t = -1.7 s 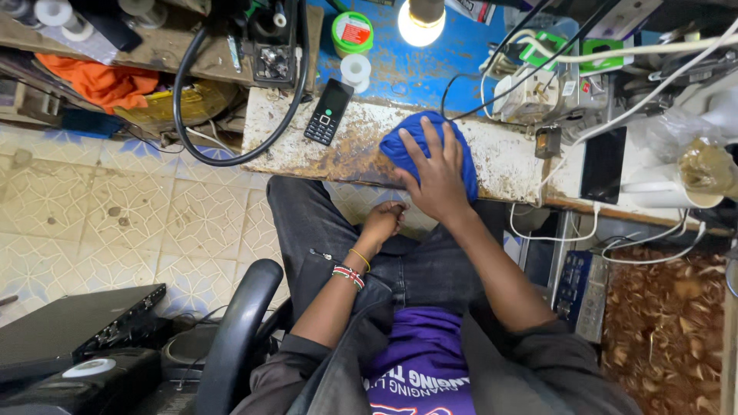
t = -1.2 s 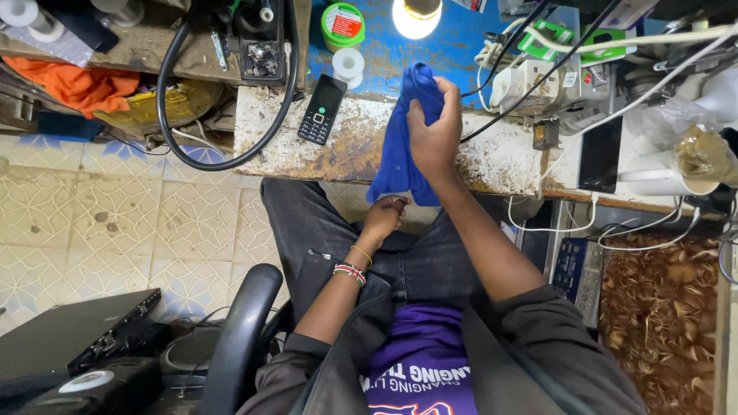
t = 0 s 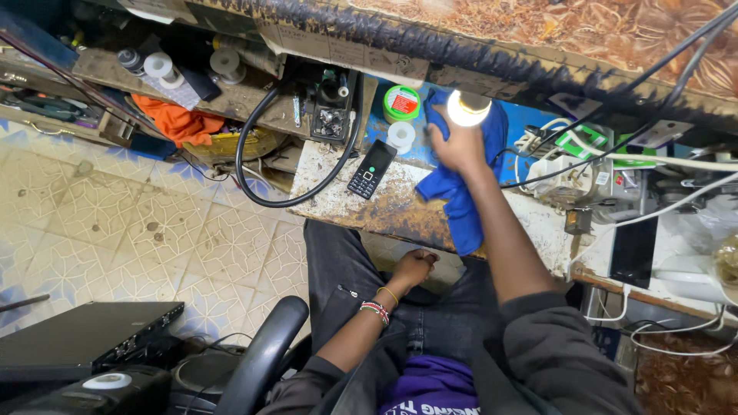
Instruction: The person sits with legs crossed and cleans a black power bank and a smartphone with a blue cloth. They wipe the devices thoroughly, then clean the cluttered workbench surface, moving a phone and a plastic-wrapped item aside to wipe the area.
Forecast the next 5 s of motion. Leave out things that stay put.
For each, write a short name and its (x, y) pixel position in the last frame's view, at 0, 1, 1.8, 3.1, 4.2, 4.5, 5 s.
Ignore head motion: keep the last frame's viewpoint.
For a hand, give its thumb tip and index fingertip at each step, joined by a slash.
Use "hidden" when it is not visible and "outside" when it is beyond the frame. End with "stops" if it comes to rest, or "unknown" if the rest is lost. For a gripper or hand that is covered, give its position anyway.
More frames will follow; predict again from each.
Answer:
blue cloth: (464, 173) (460, 197) (460, 178) (439, 236) (432, 246) (475, 241) (441, 180)
left hand: (438, 258)/(441, 261) (437, 261)/(439, 265) (437, 258)/(443, 265) (376, 231)/(408, 236) (385, 188)/(374, 164) stops
right hand: (423, 129)/(430, 104) (425, 234)/(431, 211) (446, 164)/(439, 138) (438, 262)/(418, 255) (428, 274)/(433, 263) (487, 201)/(490, 204) (420, 200)/(428, 172)

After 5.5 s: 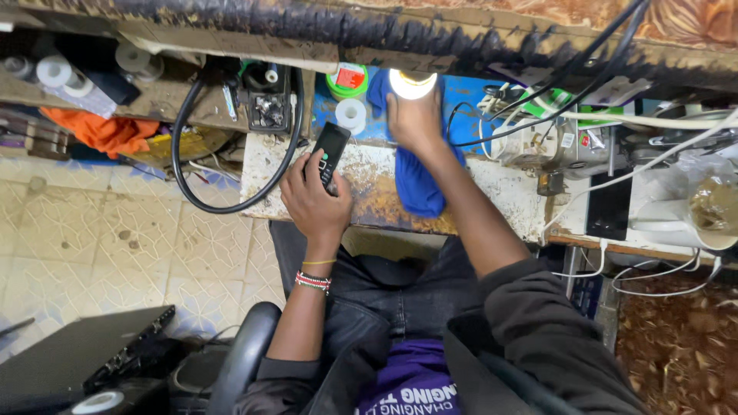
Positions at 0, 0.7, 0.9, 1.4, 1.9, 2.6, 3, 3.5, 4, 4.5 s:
blue cloth: (415, 156) (404, 149) (402, 176) (380, 191) (403, 197) (387, 191) (389, 188) (388, 191) stops
black keypad phone: (327, 154) (315, 159) (345, 165) (430, 118) (435, 124) stops
green tub with red label: (347, 80) (347, 80) (347, 80) (347, 80) (346, 78) (370, 89) (405, 103) stops
small green-handled tool: (329, 49) (329, 49) (329, 49) (329, 49) (329, 49) (329, 49) (338, 60) (351, 75) (223, 65) (256, 63)
left hand: (332, 176)/(321, 156) (320, 189)/(296, 164) (349, 198)/(330, 169) (448, 134)/(418, 108) (405, 105)/(384, 90) (383, 92)/(362, 59) (359, 67)/(371, 58) (377, 89)/(380, 84) (243, 64)/(229, 70) (274, 60)/(246, 61)
right hand: (385, 91)/(390, 65) (377, 166)/(381, 132) (366, 204)/(359, 177) (362, 231)/(365, 198) (370, 216)/(362, 195) stops

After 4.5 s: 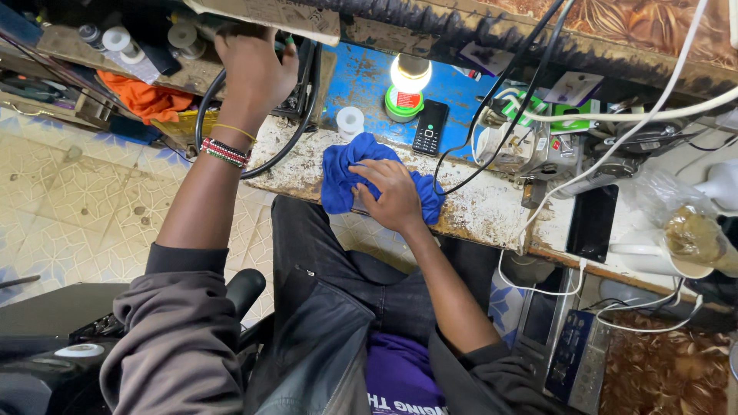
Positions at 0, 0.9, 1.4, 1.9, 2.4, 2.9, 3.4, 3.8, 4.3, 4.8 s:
blue cloth: (375, 176) (397, 181) (393, 181) (385, 173) (374, 174) (371, 125) (384, 119) (375, 110) (385, 107) (385, 107)
black keypad phone: (430, 128) (430, 128) (432, 130) (459, 123) stops
green tub with red label: (404, 103) (414, 99) (440, 81) stops
white plastic spool: (349, 121) (349, 121) (349, 121) (349, 121) (349, 118) (305, 146) (302, 152) stops
left hand: (295, 44)/(272, 43) (434, 117)/(415, 81) (452, 109)/(428, 97) (455, 131)/(436, 102) (365, 127)/(354, 105) (312, 154)/(303, 139) stops
right hand: (358, 190)/(351, 176) (359, 188)/(357, 177) (366, 191)/(366, 185) (366, 195)/(366, 184) (356, 192)/(359, 163) (357, 91)/(371, 63) (367, 96)/(364, 70) (360, 102)/(338, 94) (339, 106)/(328, 102) (339, 109)/(330, 106)

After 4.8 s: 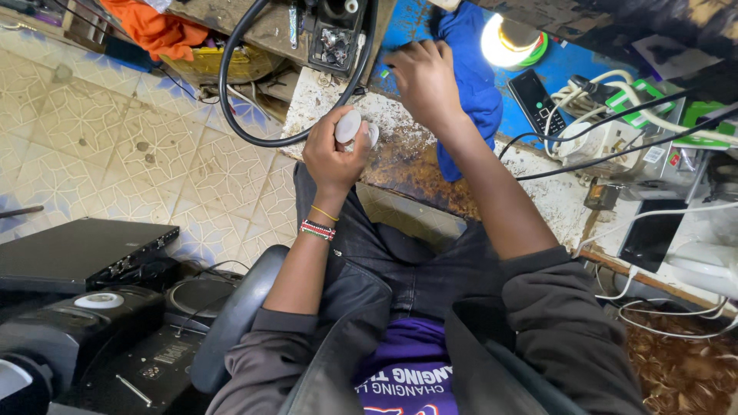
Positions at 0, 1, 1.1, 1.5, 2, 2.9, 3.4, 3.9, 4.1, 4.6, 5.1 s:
blue cloth: (470, 90) (470, 90) (470, 90) (455, 89) (453, 104) (468, 74) (473, 81) (445, 76) (438, 106) (443, 104) (426, 202)
white plastic spool: (353, 129) (353, 130) (353, 130) (354, 131) (354, 129) (357, 131) (359, 132) (352, 129) (339, 137) (337, 140) (332, 137)
left hand: (363, 130)/(352, 117) (363, 133)/(350, 118) (363, 132)/(351, 117) (367, 132)/(352, 117) (364, 127)/(351, 111) (368, 132)/(355, 116) (370, 132)/(357, 115) (357, 134)/(352, 117) (337, 139)/(342, 121) (336, 138)/(340, 125) (328, 133)/(335, 120)
right hand: (396, 72)/(385, 67) (380, 21)/(376, 31) (392, 24)/(381, 29) (410, 92)/(428, 57) (448, 71)/(446, 43) (384, 26)/(390, 11) (396, 33)/(399, 25) (409, 87)/(397, 48) (413, 134)/(389, 102) (417, 127)/(428, 82) (417, 230)/(385, 211)

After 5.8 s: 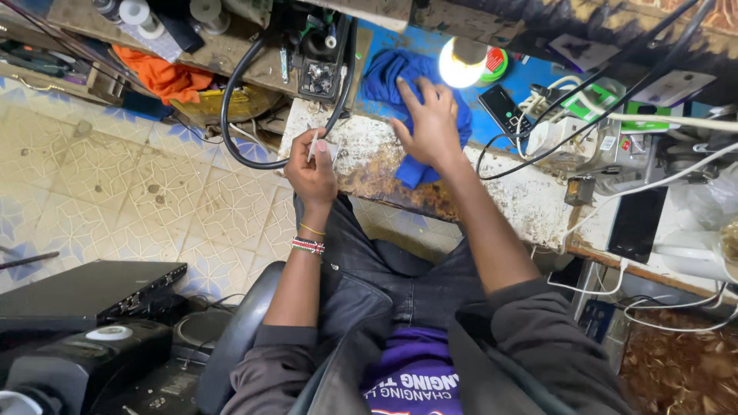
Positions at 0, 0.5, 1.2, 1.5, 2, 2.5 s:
blue cloth: (413, 106) (413, 186) (440, 149) (446, 192) (436, 129) (461, 164)
right hand: (393, 129)/(399, 86) (395, 214)/(390, 195) (403, 192)/(416, 152) (422, 228)/(428, 197) (422, 168)/(422, 135) (437, 201)/(458, 184)

